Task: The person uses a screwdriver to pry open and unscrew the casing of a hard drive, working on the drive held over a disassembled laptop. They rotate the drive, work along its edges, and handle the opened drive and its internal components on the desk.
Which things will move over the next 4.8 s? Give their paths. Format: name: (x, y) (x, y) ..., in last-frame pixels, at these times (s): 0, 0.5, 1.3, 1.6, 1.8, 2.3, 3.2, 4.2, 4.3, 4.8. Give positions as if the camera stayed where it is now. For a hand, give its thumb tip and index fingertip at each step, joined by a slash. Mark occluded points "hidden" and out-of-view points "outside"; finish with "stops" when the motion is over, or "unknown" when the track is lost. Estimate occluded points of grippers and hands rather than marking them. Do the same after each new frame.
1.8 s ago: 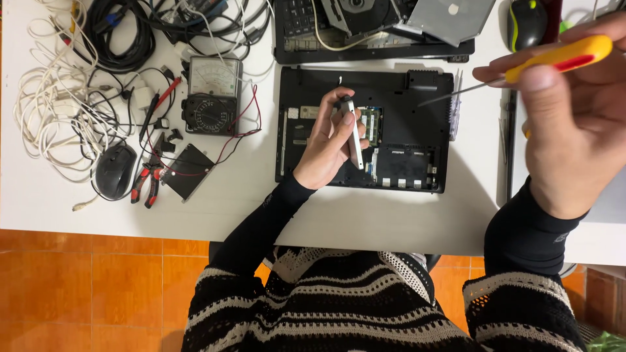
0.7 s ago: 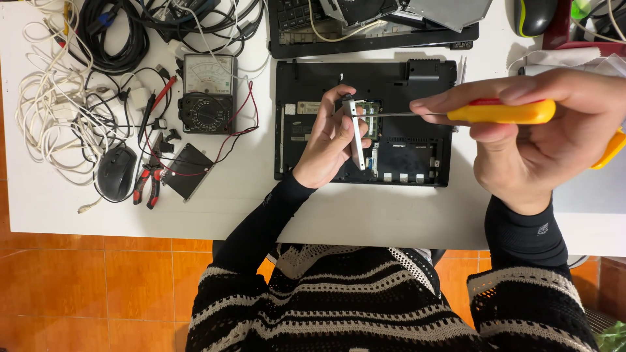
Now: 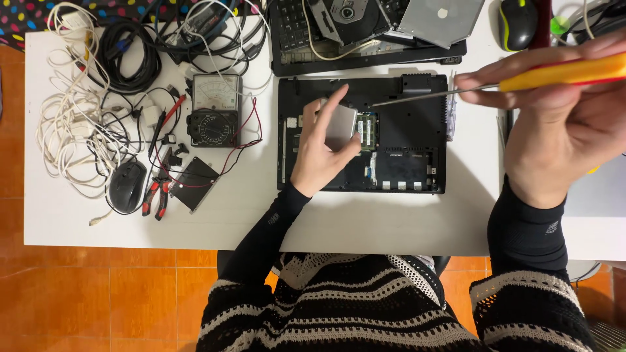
yellow and red screwdriver: (523, 80) (594, 59) outside outside outside outside (625, 110) outside stops
silver Transcend SSD drive: (339, 127) (342, 135) (348, 170) (352, 193) stops
left hand: (360, 139)/(346, 90) (366, 137)/(351, 99) (393, 102)/(394, 95) (391, 110)/(387, 103) (380, 111)/(376, 106) (377, 119)/(371, 112) (363, 103)/(357, 99) (373, 107)/(373, 98) (372, 107)/(375, 98) (375, 104)/(374, 93)
right hand: (558, 104)/(562, 61) outside/(582, 64) outside outside outside outside outside outside outside outside

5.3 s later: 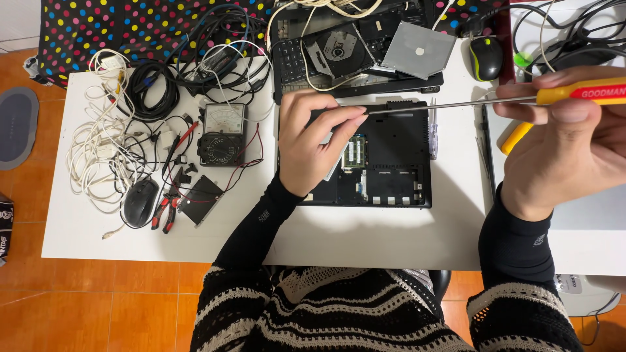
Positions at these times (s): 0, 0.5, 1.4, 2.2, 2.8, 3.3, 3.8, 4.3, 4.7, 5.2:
yellow and red screwdriver: (548, 96) (545, 88) (530, 98) (539, 98) (535, 101) (528, 102) (522, 92) (519, 87) (550, 83) (578, 121)
silver Transcend SSD drive: (333, 159) (333, 159) (333, 159) (333, 159) (333, 159) (333, 159) (333, 159) (335, 150) (356, 140) (375, 160)
left hand: (361, 116)/(357, 109) (365, 121)/(361, 113) (384, 141)/(380, 133) (387, 148)/(385, 138) (388, 150)/(386, 139) (389, 150)/(387, 140) (369, 150)/(366, 108) (316, 180)/(348, 130) (350, 184)/(358, 115) (386, 207)/(364, 153)
right hand: (577, 97)/(549, 95) (576, 108)/(552, 88) (550, 107)/(533, 102) (550, 106)/(541, 97) (548, 108)/(540, 98) (541, 104)/(538, 98) unknown

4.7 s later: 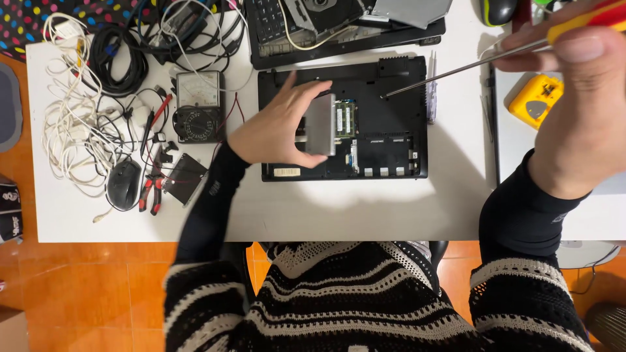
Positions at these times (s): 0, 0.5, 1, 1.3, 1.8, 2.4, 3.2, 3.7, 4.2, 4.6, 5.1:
yellow and red screwdriver: (556, 34) (582, 82) (540, 102) (505, 118) (470, 113) (432, 117) (406, 134) (403, 159) (373, 177) (371, 190) (383, 178)
silver Transcend SSD drive: (319, 125) (348, 155) (347, 166) (345, 166) (343, 168) (344, 164) (344, 171) (348, 181) stops
left hand: (324, 166)/(328, 88) (361, 189)/(332, 136) (364, 196)/(357, 169) (362, 197)/(355, 168) (361, 198)/(354, 169) (359, 196)/(355, 164) (358, 200)/(354, 171) (360, 209)/(359, 182) stops
right hand: (596, 182)/(585, 168) (585, 172)/(571, 158) unknown

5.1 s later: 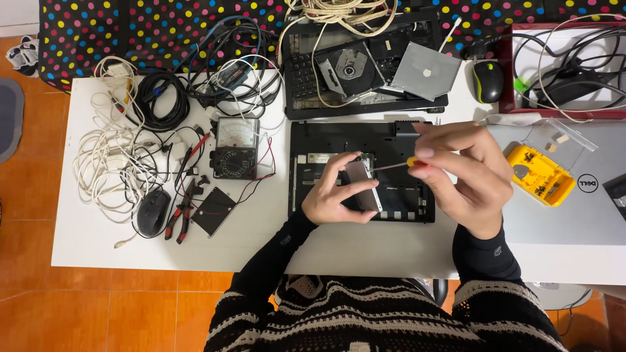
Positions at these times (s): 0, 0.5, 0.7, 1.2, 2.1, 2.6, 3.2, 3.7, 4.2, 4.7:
yellow and red screwdriver: (413, 162) (418, 147) (417, 136) (410, 143) (472, 137) (521, 142) (511, 131) (512, 132) (504, 120) (509, 119)
silver Transcend SSD drive: (363, 185) (363, 184) (361, 180) (358, 176) (376, 161) (393, 155) (389, 156) (386, 153) (382, 149) (381, 151)
left hand: (370, 211)/(374, 184) (371, 209)/(373, 181) (370, 206)/(371, 178) (366, 206)/(367, 172) (379, 190)/(392, 159) (390, 189)/(414, 158) (384, 191)/(409, 158) (381, 189)/(404, 157) stops
right hand: (411, 164)/(423, 146) (421, 149)/(434, 133) (422, 142)/(434, 116) (421, 150)/(428, 127) (465, 146)/(480, 127) (542, 150)/(584, 132) (534, 133)/(563, 120) (522, 135)/(567, 115) (520, 118)/(548, 108) (527, 123)/(557, 106)

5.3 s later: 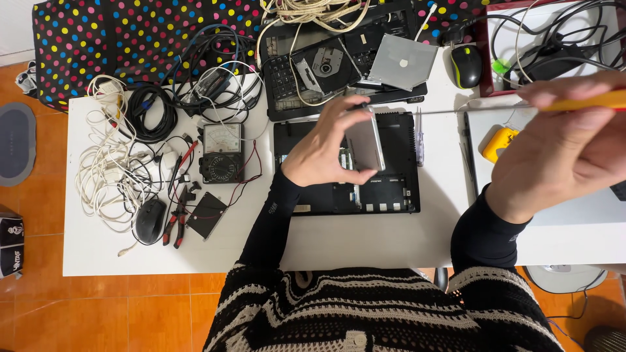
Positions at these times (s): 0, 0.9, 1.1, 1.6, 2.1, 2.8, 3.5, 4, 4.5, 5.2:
yellow and red screwdriver: (553, 106) (398, 136) (399, 135) (397, 140) (405, 140) (413, 136) (405, 139) (401, 146) (420, 144) (421, 135)
silver Transcend SSD drive: (365, 141) (364, 127) (361, 124) (355, 123) (347, 109) (359, 114) (354, 116) (348, 118) (362, 123) (361, 126)
left hand: (372, 175)/(370, 115) (382, 157)/(366, 122) (383, 156)/(355, 120) (378, 152)/(339, 126) (369, 138)/(344, 97) (382, 145)/(364, 93) (378, 141)/(360, 102) (374, 141)/(359, 108) (366, 138)/(359, 108) (361, 134)/(357, 123)
right hand: (554, 108)/(583, 86) (371, 129)/(377, 112) (367, 132)/(370, 113) (361, 138)/(365, 117) (370, 131)/(377, 117) (380, 126)/(387, 113) (372, 131)/(377, 116) (370, 140)/(375, 125) (383, 134)/(385, 118) (388, 130)/(386, 114)

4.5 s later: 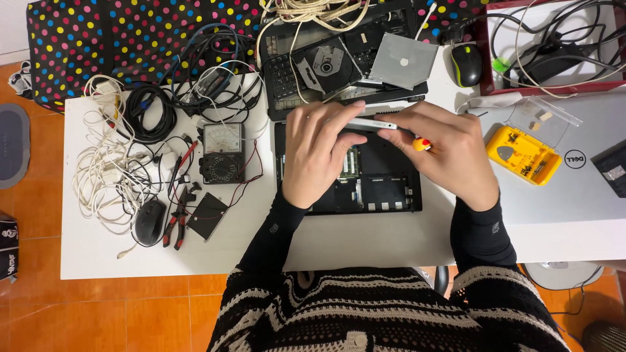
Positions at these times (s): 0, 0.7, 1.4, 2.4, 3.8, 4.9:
yellow and red screwdriver: (422, 144) (423, 135) (427, 112) (428, 133) (424, 132) (432, 83)
silver Transcend SSD drive: (362, 123) (361, 126) (359, 119) (365, 129) (355, 139) (349, 108)
left hand: (367, 138)/(359, 108) (361, 135)/(357, 124) (342, 109)/(345, 86) (352, 116)/(362, 95) (366, 159)/(325, 135) (352, 113)/(353, 84)
right hand: (383, 134)/(386, 117) (389, 129)/(387, 114) (386, 111)/(397, 71) (379, 125)/(387, 103) (393, 118)/(383, 113) (414, 96)/(413, 57)

